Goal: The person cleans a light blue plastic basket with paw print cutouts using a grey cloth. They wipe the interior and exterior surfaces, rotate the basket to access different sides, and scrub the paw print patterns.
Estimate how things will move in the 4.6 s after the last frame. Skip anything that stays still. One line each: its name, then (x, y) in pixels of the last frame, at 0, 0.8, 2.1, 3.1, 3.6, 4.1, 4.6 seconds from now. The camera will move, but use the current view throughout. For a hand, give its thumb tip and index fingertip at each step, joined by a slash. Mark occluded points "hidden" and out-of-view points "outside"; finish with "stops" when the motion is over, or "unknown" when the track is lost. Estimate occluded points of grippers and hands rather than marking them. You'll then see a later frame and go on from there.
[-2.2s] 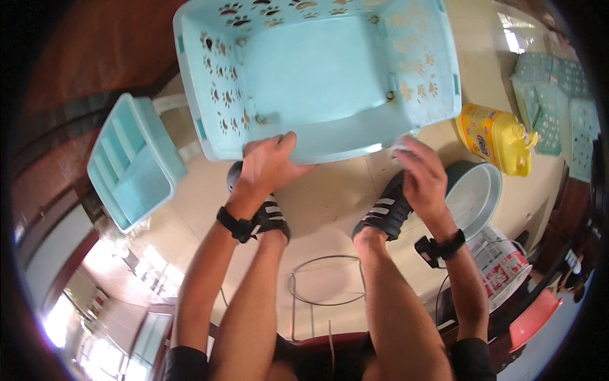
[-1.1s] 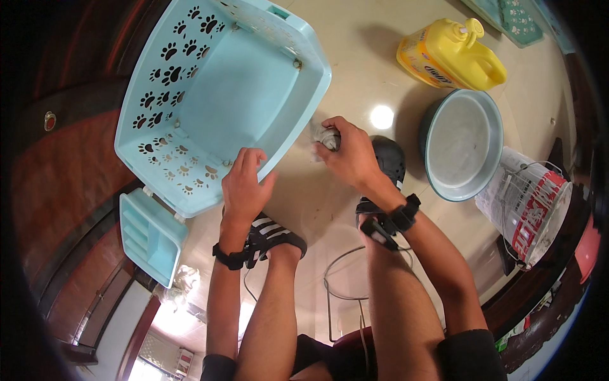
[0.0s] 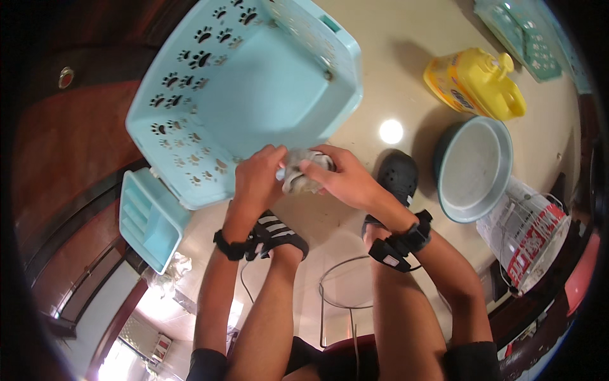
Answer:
light blue basket with paw print cutouts: (249, 95) (251, 97) (256, 102) (240, 129) (241, 138) stops
grey cloth: (304, 171) (296, 138) (278, 132) (307, 139) (319, 136) (334, 162) (331, 153)
left hand: (290, 171)/(281, 163) (296, 138)/(299, 125) (277, 135)/(280, 129) (311, 124)/(306, 115) (323, 117)/(319, 113) (336, 138)/(335, 131) (339, 131)/(331, 126)
right hand: (303, 171)/(302, 154) (337, 123)/(340, 137) (326, 132)/(321, 138) (352, 154)/(345, 145) (340, 146)/(337, 127) (345, 153)/(339, 131) (343, 152)/(338, 127)

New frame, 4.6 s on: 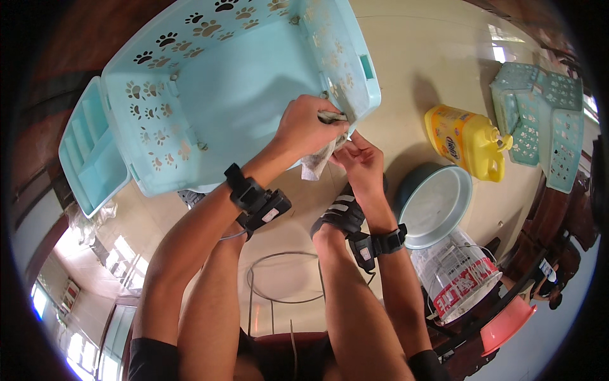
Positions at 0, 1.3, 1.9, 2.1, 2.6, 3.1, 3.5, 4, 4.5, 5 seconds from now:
light blue basket with paw print cutouts: (243, 93) (240, 89) (241, 89) (240, 88) (238, 84) (228, 82) (228, 81) (242, 129) (241, 128) (237, 132)
grey cloth: (324, 143) (315, 127) (312, 117) (319, 115) (315, 147) (299, 118) (273, 86) (327, 125) (344, 121) (354, 139)
left hand: (343, 126)/(334, 118) (324, 108)/(315, 98) (312, 117)/(313, 109) (314, 114)/(319, 103) (319, 146)/(336, 136) (305, 112)/(308, 102) (279, 78)/(277, 65) (330, 109)/(330, 107) (349, 91)/(351, 103) (360, 105)/(360, 112)
right hand: (336, 146)/(338, 121) (332, 145)/(333, 127) (332, 143)/(335, 121) (332, 139)/(333, 122) (334, 148)/(331, 130) (401, 84)/(390, 67) (335, 65)/(340, 54) (364, 179)/(368, 180) (392, 21)/(320, 56) (403, 31)/(323, 66)

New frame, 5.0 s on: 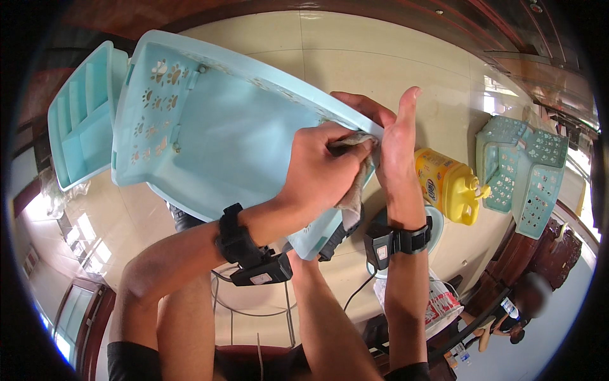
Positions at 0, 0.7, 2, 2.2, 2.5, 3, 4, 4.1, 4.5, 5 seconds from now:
light blue basket with paw print cutouts: (243, 141) (237, 138) (237, 143) (240, 143) (240, 144) (235, 148) (249, 145) (249, 147) stops
grey cloth: (354, 171) (391, 208) (355, 118) (319, 101) (325, 110) (391, 125) (437, 164) (430, 157) (397, 136) (388, 137)
left hand: (367, 142)/(364, 148) (374, 235)/(402, 190) (289, 69)/(288, 69) (289, 68)/(290, 69) (292, 68)/(294, 69) (305, 62)/(320, 37) (328, 72)/(307, 57) (319, 74)/(304, 57) (309, 69)/(299, 61) (310, 72)/(300, 68)
right hand: (421, 85)/(338, 96) (402, 184)/(387, 151) (355, 124)/(367, 112) (328, 106)/(335, 99) (333, 113)/(341, 109) (364, 115)/(387, 106) (430, 150)/(439, 145) (424, 141)/(433, 133) (384, 138)/(391, 132) (374, 134)/(381, 127)

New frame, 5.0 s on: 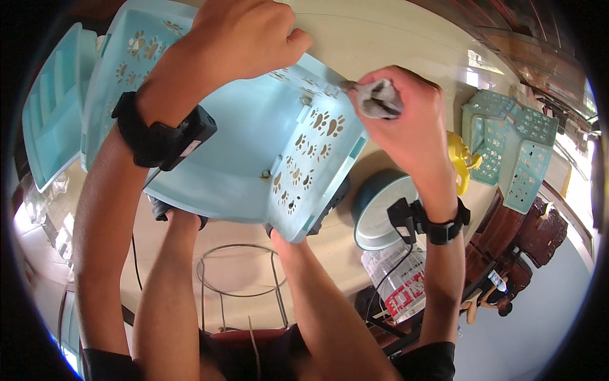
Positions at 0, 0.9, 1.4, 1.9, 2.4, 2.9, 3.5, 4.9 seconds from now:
light blue basket with paw print cutouts: (225, 119) (226, 117) (235, 116) (238, 126) (243, 126) (241, 127) (238, 128) (245, 126)
grey cloth: (376, 99) (386, 150) (415, 151) (377, 153) (378, 160) (378, 150) (375, 151) (379, 144)
left hand: (288, 31)/(276, 29) (283, 24)/(273, 21) (288, 31)/(280, 30) (285, 30)/(277, 31) (285, 32)/(276, 30) (282, 32)/(276, 30) (276, 32)/(268, 32) (273, 31)/(266, 30)
right hand: (360, 96)/(368, 88) (387, 152)/(379, 122) (413, 129)/(413, 124) (381, 119)/(377, 133) (384, 123)/(372, 128) (387, 111)/(375, 133) (379, 103)/(375, 138) (362, 115)/(366, 137)

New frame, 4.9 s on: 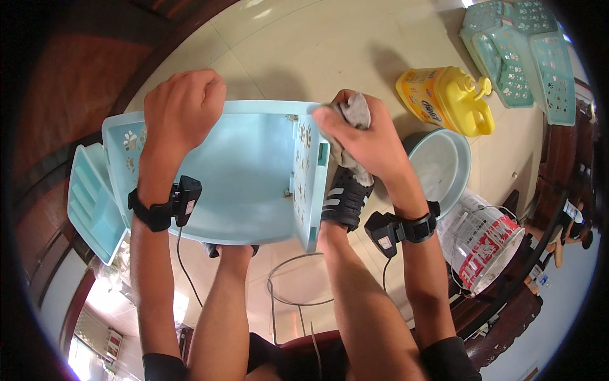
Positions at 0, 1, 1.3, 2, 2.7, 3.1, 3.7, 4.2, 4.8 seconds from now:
light blue basket with paw print cutouts: (224, 171) (233, 172) (231, 169) (223, 173) (218, 165) (214, 167) (221, 165) (207, 172) (184, 127)
grey cloth: (350, 129) (270, 101) (286, 99) (407, 125) (340, 115) (373, 110) (356, 131) (362, 126) (318, 110)
left hand: (210, 86)/(211, 84) (250, 56)/(239, 52) (254, 59)/(238, 57) (266, 37)/(259, 55) (266, 57)/(250, 68) (270, 56)/(252, 70) (153, 172)/(149, 162) (138, 209)/(131, 212) (82, 253)/(66, 260)
right hand: (314, 113)/(336, 128) (289, 122)/(283, 110) (300, 119)/(298, 116) (389, 107)/(396, 102) (365, 127)/(327, 113) (362, 100)/(361, 72) (330, 129)/(362, 130) (339, 125)/(359, 123) (299, 98)/(303, 97)

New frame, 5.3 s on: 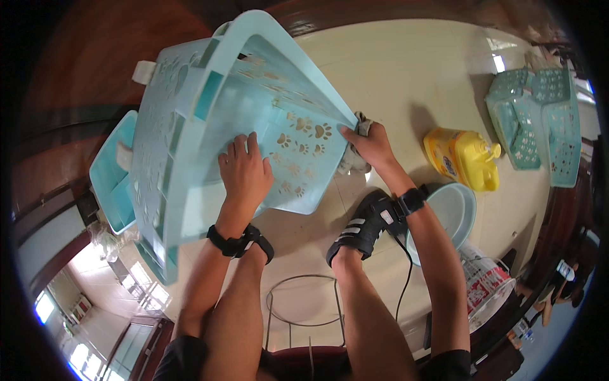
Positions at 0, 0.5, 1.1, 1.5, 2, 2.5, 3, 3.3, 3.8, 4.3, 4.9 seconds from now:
light blue basket with paw print cutouts: (233, 143) (248, 172) (229, 136) (227, 140) (224, 148) (230, 148) (224, 149) (235, 150) (226, 154) (222, 150) (216, 148)
grey cloth: (356, 148) (341, 160) (345, 148) (335, 141) (312, 156) (324, 135) (312, 163) (321, 165) (327, 138) (323, 150) (337, 142)
left hand: (256, 159)/(252, 135) (297, 185)/(295, 160) (279, 202)/(259, 168) (279, 194)/(252, 164) (286, 192)/(248, 168) (294, 191)/(262, 174) (290, 190)/(262, 175) (299, 191)/(272, 171) (290, 193)/(260, 182) (288, 191)/(265, 177) (286, 191)/(254, 175)
right hand: (341, 129)/(348, 132) (337, 129)/(351, 130) (344, 155)/(347, 146) (336, 156)/(340, 144) (316, 166)/(315, 162) (325, 149)/(326, 141) (311, 166)/(316, 150) (313, 176)/(321, 163) (323, 158)/(328, 135) (321, 164)/(325, 137) (324, 152)/(337, 136)

